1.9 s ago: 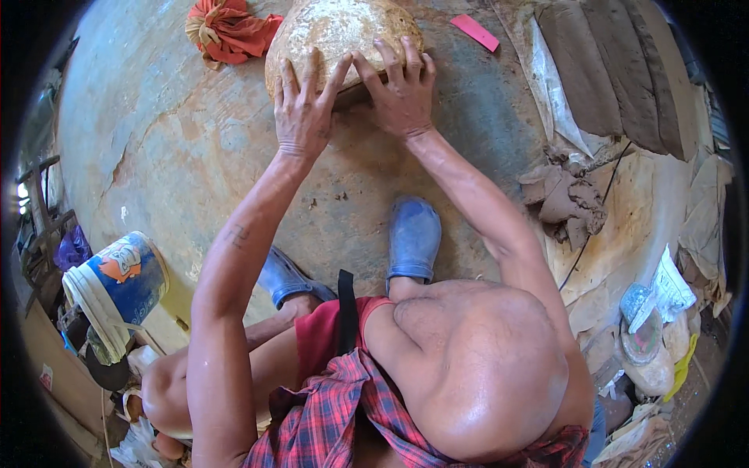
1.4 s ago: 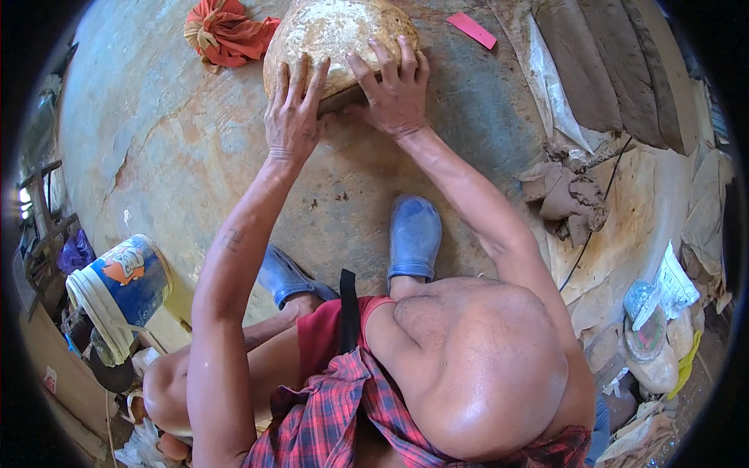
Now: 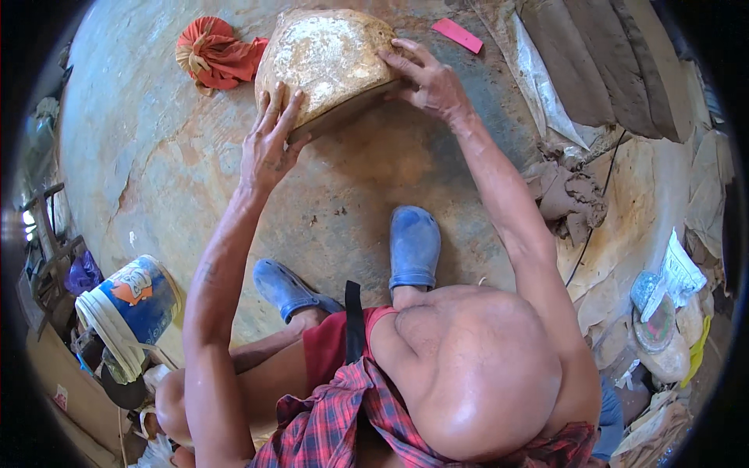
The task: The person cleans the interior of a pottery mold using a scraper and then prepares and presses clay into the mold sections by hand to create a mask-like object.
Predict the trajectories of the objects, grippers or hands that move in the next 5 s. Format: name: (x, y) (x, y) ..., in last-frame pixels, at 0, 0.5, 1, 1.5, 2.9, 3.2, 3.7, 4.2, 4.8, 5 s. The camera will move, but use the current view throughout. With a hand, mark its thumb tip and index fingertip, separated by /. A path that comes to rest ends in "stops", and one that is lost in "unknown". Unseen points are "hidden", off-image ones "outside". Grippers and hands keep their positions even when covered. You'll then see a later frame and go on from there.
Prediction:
two-part plaster pottery mold: (326, 69) (329, 69) (339, 64) stops
lump of excess clay: hidden hidden hidden (408, 66) (377, 91) (362, 124) (376, 99) (348, 131) (359, 152) (391, 136)
left hand: (312, 135)/(304, 90) (313, 132)/(303, 91) (364, 130)/(325, 86) (346, 53)/(313, 22) (343, 54)/(318, 33) stops
right hand: (395, 92)/(381, 50) (388, 97)/(381, 50) (400, 73)/(401, 28) (405, 83)/(413, 71) (376, 109)/(389, 69) (361, 132)/(370, 99) (369, 108)/(381, 98) (343, 142)/(353, 129) (351, 159)/(363, 150) (368, 145)/(390, 136)

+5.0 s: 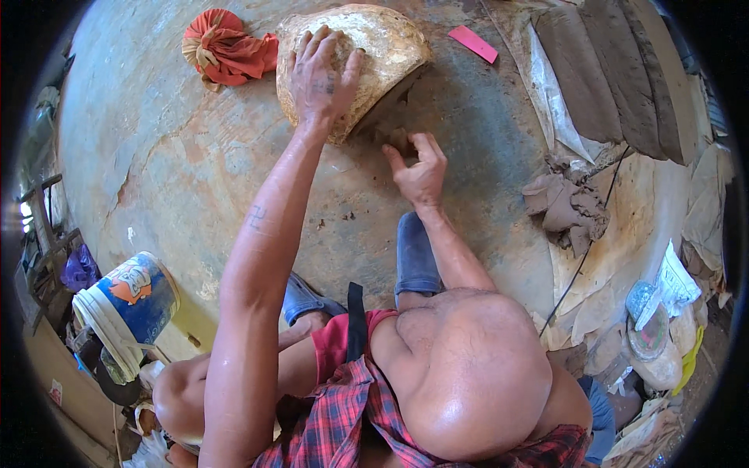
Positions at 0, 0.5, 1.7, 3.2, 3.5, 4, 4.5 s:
pink plastic scraper: (473, 43) (473, 43) (473, 43) (473, 43) (473, 43) (473, 43) (474, 17)
lump of excess clay: (400, 143) (394, 130) (389, 117) (377, 156) hidden hidden hidden
left hand: (358, 53)/(336, 32) (353, 53)/(334, 32) (352, 54)/(332, 33) (350, 53)/(332, 32) (337, 56)/(322, 38) (356, 111)/(343, 57) (372, 108)/(345, 67)
right hand: (377, 151)/(399, 142) (378, 142)/(406, 127) (379, 127)/(398, 99) (369, 162)/(372, 143) (545, 172)/(581, 162) (534, 108)/(543, 97) (477, 23)/(479, 12)

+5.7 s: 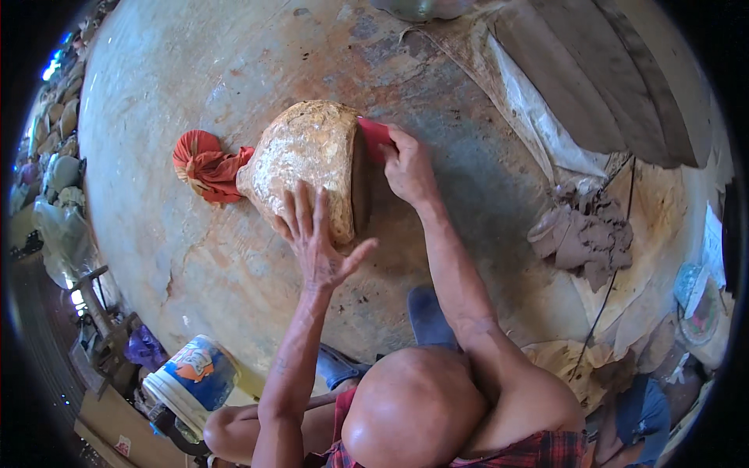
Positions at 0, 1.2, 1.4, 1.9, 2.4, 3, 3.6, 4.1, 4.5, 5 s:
pink plastic scraper: (374, 138) (377, 126) (368, 137) (368, 219) (373, 202) (359, 138) (352, 195) (372, 117) (357, 235) (451, 150)
thin clay trimmings: hidden hidden hidden (357, 232) (336, 256) (342, 250) (345, 249) (347, 249) (348, 251) (342, 263)
left hand: (372, 238)/(319, 189) (367, 230)/(321, 199) (368, 230)/(321, 198) (368, 234)/(320, 198) (345, 268)/(339, 233) (346, 252)/(344, 220) (351, 248)/(327, 208) (352, 246)/(323, 202) (356, 247)/(320, 203) (356, 261)/(331, 220)
right hand: (382, 144)/(374, 127) (389, 135)/(376, 123) (385, 146)/(369, 129) (385, 227)/(366, 210) (385, 211)/(380, 200) (369, 149)/(362, 138) (375, 200)/(360, 190) (389, 135)/(381, 121) (382, 245)/(366, 233) (419, 201)/(435, 163)

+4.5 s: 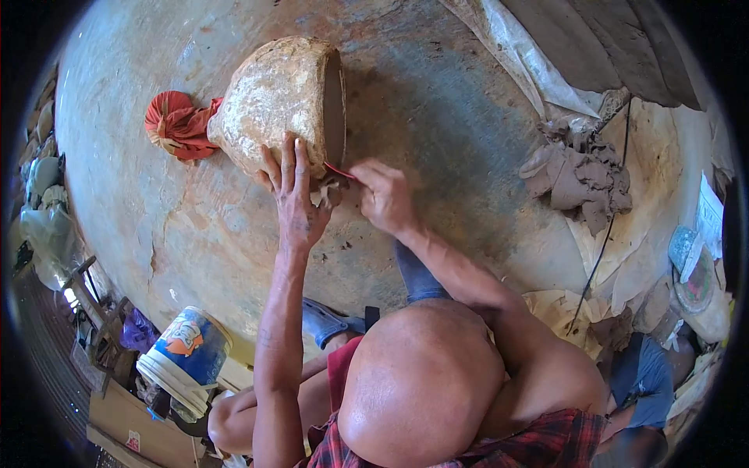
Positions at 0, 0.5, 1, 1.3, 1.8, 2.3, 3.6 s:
two-part plaster pottery mold: (281, 110) (283, 114) (282, 114) (288, 112) (355, 111) (364, 124) (355, 129)
pink plastic scraper: (339, 172) (436, 75) (451, 66) stops
left hand: (339, 185)/(298, 139) (339, 196)/(309, 151) (220, 149)/(217, 153) (216, 101)/(237, 100) (344, 93)/(275, 82) (379, 159)/(307, 104) (386, 145)/(309, 103)
right hand: (367, 182)/(349, 169) (405, 125)/(420, 88) (597, 174)/(620, 166) (598, 165)/(627, 156) (419, 92)/(440, 55) (422, 133)/(449, 91) (618, 185)/(628, 183)

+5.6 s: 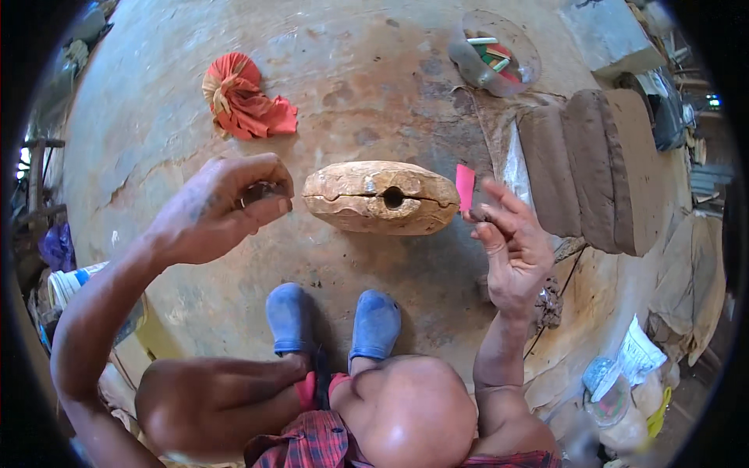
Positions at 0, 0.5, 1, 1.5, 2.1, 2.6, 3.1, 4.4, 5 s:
small piece of clay: (260, 192) (335, 153) (358, 168) (364, 171) (357, 176) (361, 173) (367, 176) hidden hidden
left hand: (295, 205)/(288, 202) (344, 152)/(348, 145) (364, 167)/(362, 156) (373, 170)/(365, 159) (367, 170)/(360, 158) (368, 170)/(362, 157) (377, 171)/(367, 160) (384, 168)/(373, 158) (384, 172)/(372, 161)
right hand: (464, 229)/(486, 210) (464, 210)/(476, 197) (437, 208)/(420, 174) (433, 209)/(410, 192) (451, 219)/(414, 202) (436, 215)/(430, 207) (442, 225)/(446, 210) (446, 203)/(441, 198) (442, 217)/(442, 204)

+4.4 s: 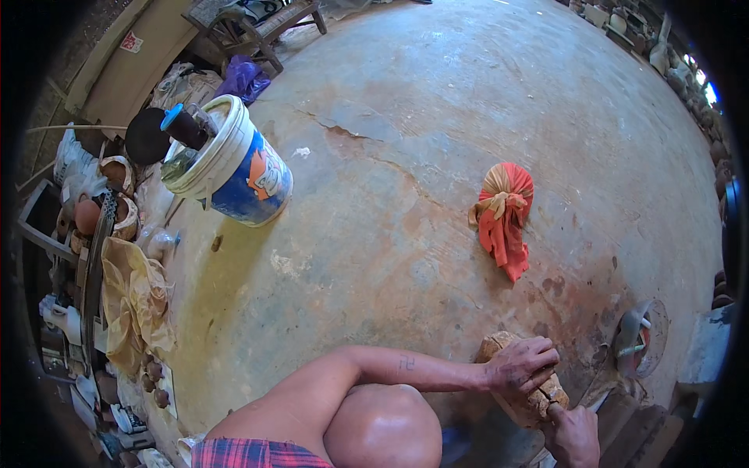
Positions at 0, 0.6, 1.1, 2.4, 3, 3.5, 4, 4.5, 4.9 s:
small piece of clay: hidden hidden (557, 338) (612, 402) (600, 400) (565, 392) (542, 344) (541, 352) hidden
left hand: (549, 374)/(549, 362) (546, 376)/(548, 364) (555, 346)/(574, 329) (591, 399)/(581, 380) (587, 399)/(602, 390) (582, 378)/(578, 379) (503, 403)/(555, 361) (507, 405)/(553, 372) (503, 403)/(549, 373)
right hand: (552, 421)/(551, 415) (542, 426)/(550, 420) (572, 424)/(589, 396) (602, 406)/(622, 394) (583, 408)/(608, 395) (582, 403)/(608, 389) (568, 414)/(579, 407) (557, 420)/(562, 411) (528, 423)/(538, 414)

